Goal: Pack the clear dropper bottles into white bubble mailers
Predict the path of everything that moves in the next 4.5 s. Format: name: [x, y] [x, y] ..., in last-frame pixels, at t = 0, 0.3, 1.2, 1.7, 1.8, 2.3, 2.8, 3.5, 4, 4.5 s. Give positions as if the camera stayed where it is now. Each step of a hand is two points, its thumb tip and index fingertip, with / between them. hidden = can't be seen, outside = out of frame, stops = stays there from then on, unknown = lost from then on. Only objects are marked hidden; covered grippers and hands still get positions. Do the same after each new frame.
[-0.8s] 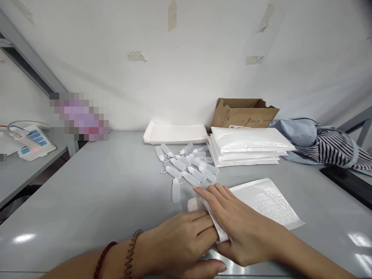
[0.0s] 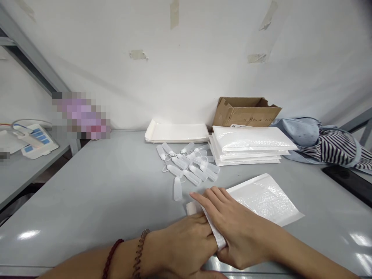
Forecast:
white bubble mailer: [251, 205] [249, 202] [258, 206] [261, 206] [260, 206] [258, 208] [255, 206] [256, 204] [264, 208] [269, 129]
left hand: outside/[219, 257] outside/[206, 258] [193, 210]/[192, 219] [206, 219]/[206, 219] [209, 222]/[209, 218] [211, 241]/[218, 228] [219, 274]/outside [201, 211]/[209, 207] [208, 214]/[214, 218] [223, 141]/[218, 154]
right hand: [221, 246]/[189, 196] [217, 248]/[187, 198] [211, 218]/[210, 213] [216, 218]/[210, 206] [218, 204]/[209, 201] [216, 217]/[197, 201] [207, 234]/[198, 197] [223, 236]/[200, 202] [226, 215]/[226, 230] [243, 238]/[230, 245]

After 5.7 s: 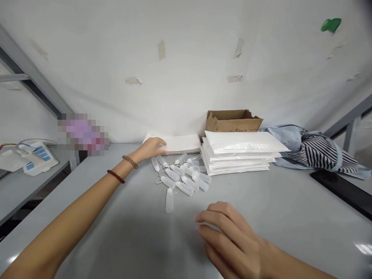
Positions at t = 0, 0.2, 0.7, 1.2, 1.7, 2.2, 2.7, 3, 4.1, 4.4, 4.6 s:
white bubble mailer: [173, 143] [172, 143] [171, 143] [148, 141] [215, 213] [217, 216] [219, 220] [227, 220] [244, 212] [240, 212] [233, 217]
clear dropper bottle: [170, 201] [170, 201] [170, 201] [170, 201] hidden hidden hidden hidden [180, 199] [176, 207] [193, 223]
left hand: [170, 153]/[167, 148] [168, 149]/[166, 147] [168, 151]/[168, 146] [147, 150]/[145, 153] [220, 260]/[217, 270] [174, 198]/[175, 194] [184, 215]/[176, 221] [195, 218]/[181, 220] [166, 202]/[164, 207] [165, 207]/[163, 213] [186, 220]/[186, 228]
right hand: [211, 234]/[200, 235] [210, 229]/[200, 232] [207, 232]/[196, 235] [209, 234]/[199, 235] [215, 239]/[201, 201] [202, 256]/[186, 203] [202, 248]/[185, 203] [214, 247]/[191, 208] [233, 231]/[205, 198] [229, 236]/[202, 195] [220, 241]/[195, 198]

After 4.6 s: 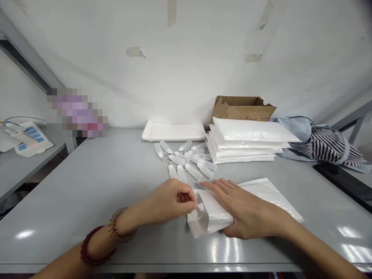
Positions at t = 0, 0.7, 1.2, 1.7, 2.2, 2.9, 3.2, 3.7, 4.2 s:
white bubble mailer: [244, 203] [240, 200] [240, 200] [241, 197] [236, 202] [243, 199] [244, 199] [240, 198] [238, 201]
clear dropper bottle: [173, 172] [174, 177] [173, 180] [176, 193] hidden hidden hidden hidden hidden
clear dropper bottle: [182, 174] [182, 174] [182, 174] [182, 174] [182, 174] [186, 175] [182, 169] [196, 198] hidden
left hand: [194, 205]/[194, 212] [176, 175]/[182, 177] [164, 170]/[167, 175] [164, 186]/[168, 194] [198, 219]/[196, 231] [179, 176]/[185, 173] [178, 174]/[180, 171] [198, 202]/[200, 201] [200, 222]/[208, 230]
right hand: [226, 225]/[201, 185] [220, 217]/[200, 179] [219, 218]/[199, 181] [221, 213]/[200, 177] [219, 224]/[194, 186] [220, 213]/[201, 176] [221, 210]/[204, 172] [219, 211]/[202, 175] [216, 221]/[195, 184]

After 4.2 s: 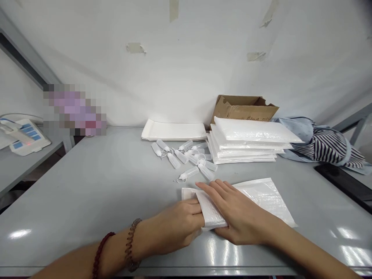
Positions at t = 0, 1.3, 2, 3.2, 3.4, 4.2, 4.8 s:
white bubble mailer: [239, 202] [294, 213] [257, 204] [243, 193] [247, 199] [245, 203] [247, 204]
clear dropper bottle: hidden [185, 169] [189, 187] [209, 193] hidden hidden hidden
left hand: [200, 224]/[208, 232] [168, 159]/[169, 155] [163, 172]/[154, 169] [190, 189]/[199, 187] [193, 197]/[195, 200] [193, 191]/[178, 200] [195, 190]/[186, 205]
right hand: [217, 222]/[195, 185] [277, 195]/[251, 168] [250, 213]/[239, 165] [224, 203]/[209, 168] [220, 209]/[205, 173] [205, 223]/[201, 183] [205, 206]/[200, 209]

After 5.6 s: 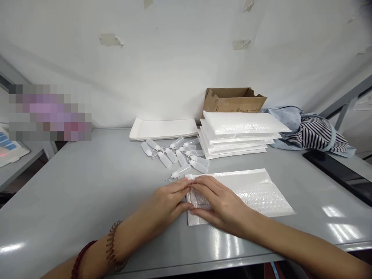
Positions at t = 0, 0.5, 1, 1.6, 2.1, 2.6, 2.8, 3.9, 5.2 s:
white bubble mailer: [238, 196] [240, 196] [240, 197] [247, 199] [261, 123] [253, 117] stops
white bubble mailer: [163, 129] [163, 129] [163, 129] [163, 129] [163, 129] [163, 129] [163, 129] [168, 127] [177, 180]
left hand: [192, 203]/[197, 185] [192, 205]/[195, 188] [196, 242]/[189, 262] [189, 202]/[196, 208] [223, 126]/[223, 136] [221, 116]/[214, 125] [196, 120]/[191, 135] [166, 133]/[165, 132] [165, 203]/[169, 205]
right hand: [192, 209]/[189, 187] [193, 210]/[189, 189] [199, 243]/[191, 188] [214, 214]/[196, 205] [225, 214]/[212, 221] [215, 208]/[209, 213] [212, 197]/[206, 200] [210, 180]/[201, 183] [235, 172]/[233, 164]

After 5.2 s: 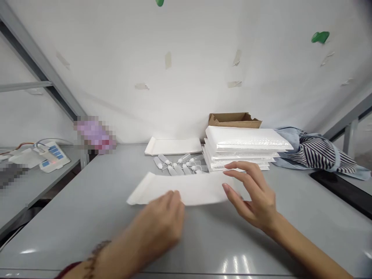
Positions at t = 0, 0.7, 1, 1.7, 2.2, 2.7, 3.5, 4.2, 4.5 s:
white bubble mailer: [183, 189] [209, 201] [212, 201] [217, 217] [230, 205] [239, 208] [228, 202] [223, 208] [239, 206]
clear dropper bottle: [188, 182] [188, 182] [188, 182] [188, 182] [188, 182] [203, 193] hidden hidden hidden
left hand: [173, 207]/[176, 211] [196, 203]/[190, 211] [178, 185]/[178, 190] [192, 217]/[188, 217] [190, 188]/[188, 195] [194, 197]/[192, 201] [197, 212]/[194, 220] [201, 225]/[192, 231] [189, 187]/[193, 196]
right hand: [230, 182]/[225, 174] [211, 229]/[197, 191] [214, 222]/[199, 189] [215, 243]/[191, 202] [225, 222]/[212, 209] [234, 229]/[210, 206] [217, 217]/[200, 194] [214, 227]/[194, 198] [228, 220]/[206, 192]

